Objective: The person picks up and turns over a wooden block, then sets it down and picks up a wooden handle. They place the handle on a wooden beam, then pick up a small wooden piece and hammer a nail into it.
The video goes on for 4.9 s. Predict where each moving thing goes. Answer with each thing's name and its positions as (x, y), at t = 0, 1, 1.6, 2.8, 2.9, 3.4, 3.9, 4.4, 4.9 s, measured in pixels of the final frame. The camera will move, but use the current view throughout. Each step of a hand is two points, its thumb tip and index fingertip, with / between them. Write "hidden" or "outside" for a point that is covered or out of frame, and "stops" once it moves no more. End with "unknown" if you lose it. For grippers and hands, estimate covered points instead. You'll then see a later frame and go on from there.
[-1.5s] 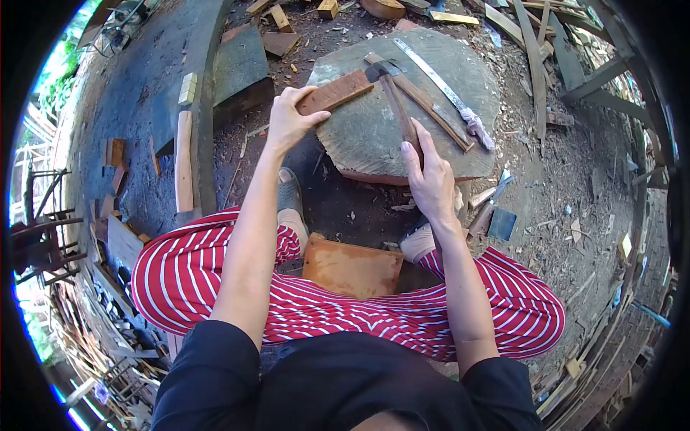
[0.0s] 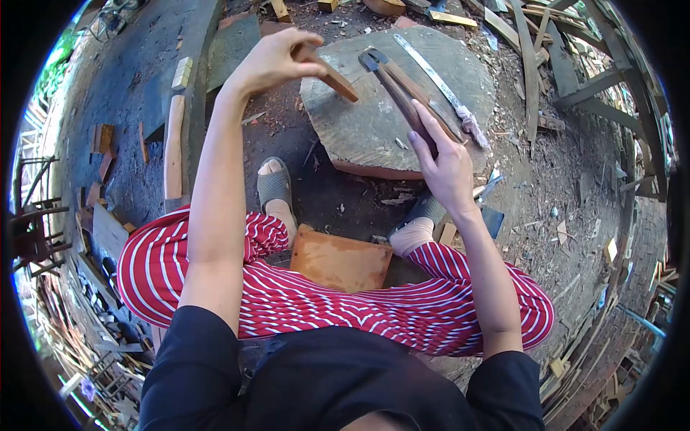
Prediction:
reddish-brown wooden block: (329, 73) (334, 65) (325, 71) (335, 83) (337, 83) (311, 91) (319, 103) (326, 99) (323, 91)
claw hammer with long wooden handle: (413, 116) (402, 122) (418, 110) (403, 114) (402, 109) (395, 118) (391, 124) (394, 122) (353, 123)
left hand: (321, 71)/(317, 42) (336, 48)/(329, 26) (327, 66)/(324, 40) (321, 105)/(312, 74) (329, 106)/(317, 75) (308, 114)/(289, 89) (310, 103)/(301, 96) (296, 103)/(303, 74) (311, 114)/(296, 94)
right hand: (411, 135)/(418, 102) (402, 138)/(410, 113) (414, 127)/(425, 95) (403, 131)/(412, 104) (403, 127)/(413, 97) (396, 134)/(405, 107) (392, 138)/(401, 111) (395, 139)/(405, 111) (352, 136)/(353, 101)

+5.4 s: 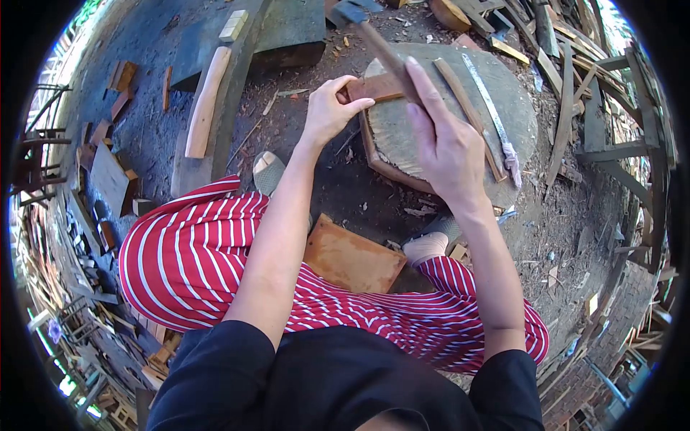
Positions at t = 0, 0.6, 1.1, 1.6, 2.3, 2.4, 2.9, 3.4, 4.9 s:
claw hammer with long wooden handle: (412, 88) (421, 114) (422, 96) (431, 82) (442, 83) (423, 101) (428, 86) (430, 74) (456, 139)
left hand: (372, 106)/(355, 84) (376, 105)/(360, 82) (374, 102)/(357, 78) (372, 102)/(355, 77) (374, 103)/(360, 76) (374, 105)/(362, 77) (369, 103)/(356, 77) (364, 102)/(350, 80) (357, 82)/(357, 83)
right hand: (407, 112)/(409, 66) (422, 130)/(421, 92) (426, 117)/(428, 70) (432, 104)/(439, 64) (445, 102)/(449, 57) (425, 116)/(425, 77) (426, 103)/(427, 61) (430, 98)/(441, 47) outside

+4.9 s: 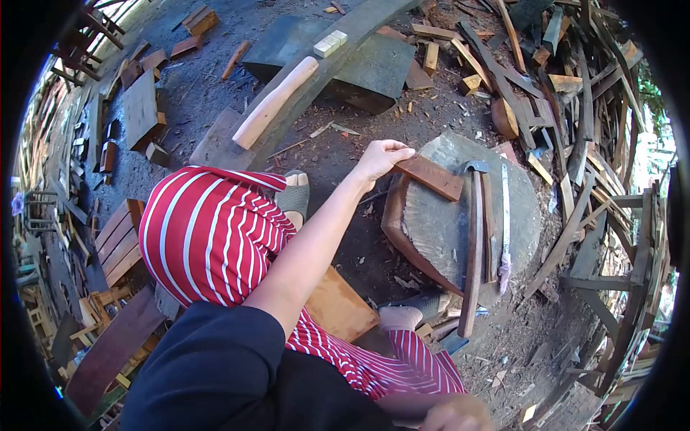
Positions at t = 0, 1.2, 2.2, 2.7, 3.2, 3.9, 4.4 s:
reddish-brown wooden block: (429, 175) (433, 171) (407, 159) (413, 174) (408, 159) (403, 162) (412, 166)
claw hammer with long wooden handle: (474, 242) (474, 242) (474, 242) (474, 242) (474, 242) (479, 220) (467, 217)
left hand: (413, 155)/(411, 154) (419, 149)/(420, 154) (393, 129)/(392, 131) (420, 160)/(385, 145) (423, 177)/(391, 140) (408, 181)/(392, 155) (398, 176)/(391, 167)
right hand: outside outside outside outside (464, 288)/(447, 274) (473, 213)/(488, 201) (458, 209)/(468, 209)

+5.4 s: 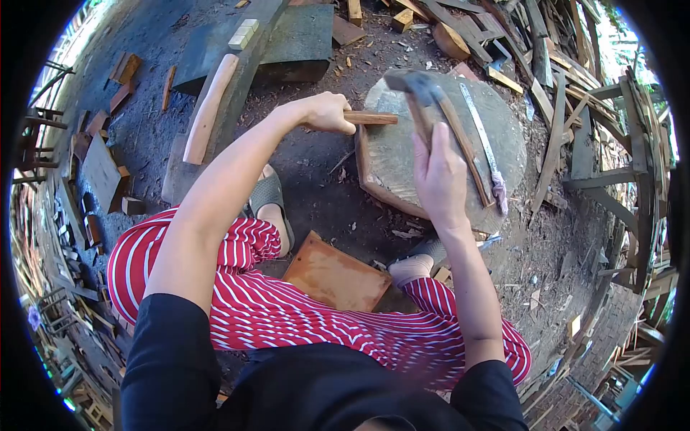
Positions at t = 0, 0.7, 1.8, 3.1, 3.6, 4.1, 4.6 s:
reddish-brown wooden block: (361, 117) (355, 107) (343, 109) (342, 111) (338, 111) (344, 109) (345, 108)
claw hammer with long wooden handle: (427, 138) (425, 149) (406, 154) (440, 141) (406, 166) (426, 145) (412, 154)
left hand: (348, 132)/(336, 124) (344, 122)/(337, 107) (323, 110)/(324, 100) stops
right hand: (414, 136)/(430, 138) (416, 140)/(428, 143) (399, 147)/(413, 149) (419, 128)/(433, 134) (388, 149)/(402, 150) (408, 133)/(420, 137) (392, 146)/(408, 146)

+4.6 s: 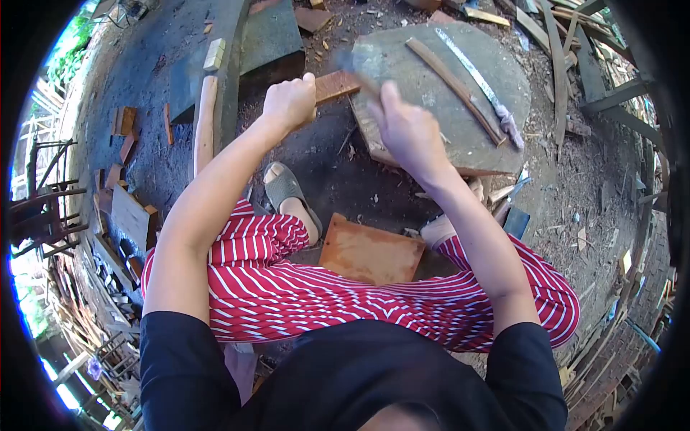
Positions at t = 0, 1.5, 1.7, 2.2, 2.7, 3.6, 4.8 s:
reddish-brown wooden block: (326, 87) (315, 80) (324, 77) (358, 74) (352, 65) (352, 91) (375, 111)
claw hammer with long wooden handle: (390, 108) (449, 88) (445, 99) (437, 99) (446, 120) (439, 124) (498, 99)
left hand: (306, 100)/(302, 90) (321, 109)/(315, 107) (333, 102)/(332, 97) (369, 101)/(369, 97) (356, 78)/(345, 70) (359, 81)/(350, 111) (380, 60)/(382, 55)
right hand: (372, 107)/(389, 102) (427, 77)/(443, 77) (428, 91)/(439, 87) (425, 96)/(437, 73) (427, 109)/(435, 100) (413, 121)/(430, 117) (440, 98)/(461, 88)

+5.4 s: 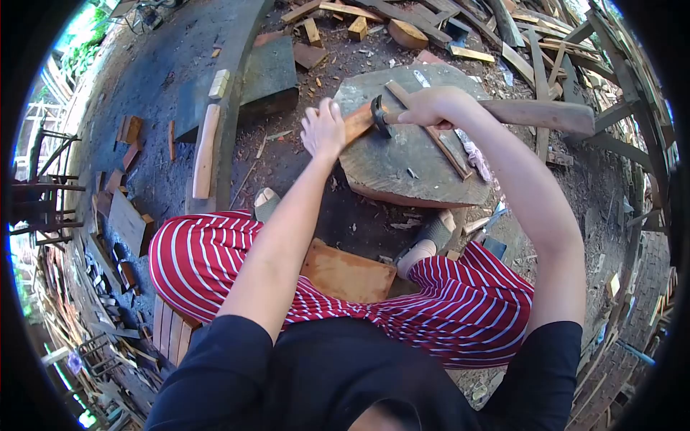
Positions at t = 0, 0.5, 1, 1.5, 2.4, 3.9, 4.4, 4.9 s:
reddish-brown wooden block: (354, 125) (371, 111) (378, 109) (382, 104) (357, 128) (356, 127) (366, 128) (370, 128)
claw hammer with long wooden handle: (466, 112) (452, 143) (448, 159) (457, 167) (476, 128) (410, 188) (443, 187) (486, 140)
left hand: (337, 107)/(328, 102) (350, 88)/(349, 73) (361, 83)/(366, 66) (362, 82)/(363, 73) (345, 100)/(337, 86) (327, 91)/(321, 82) (346, 88)/(345, 75) (363, 100)/(365, 97)
right hand: (401, 124)/(419, 107) (422, 135)/(439, 138) (424, 148)/(438, 154) (433, 165)/(452, 153) (495, 146)/(501, 117) (450, 232)/(457, 225) (468, 231)/(482, 227) (513, 161)/(528, 136)

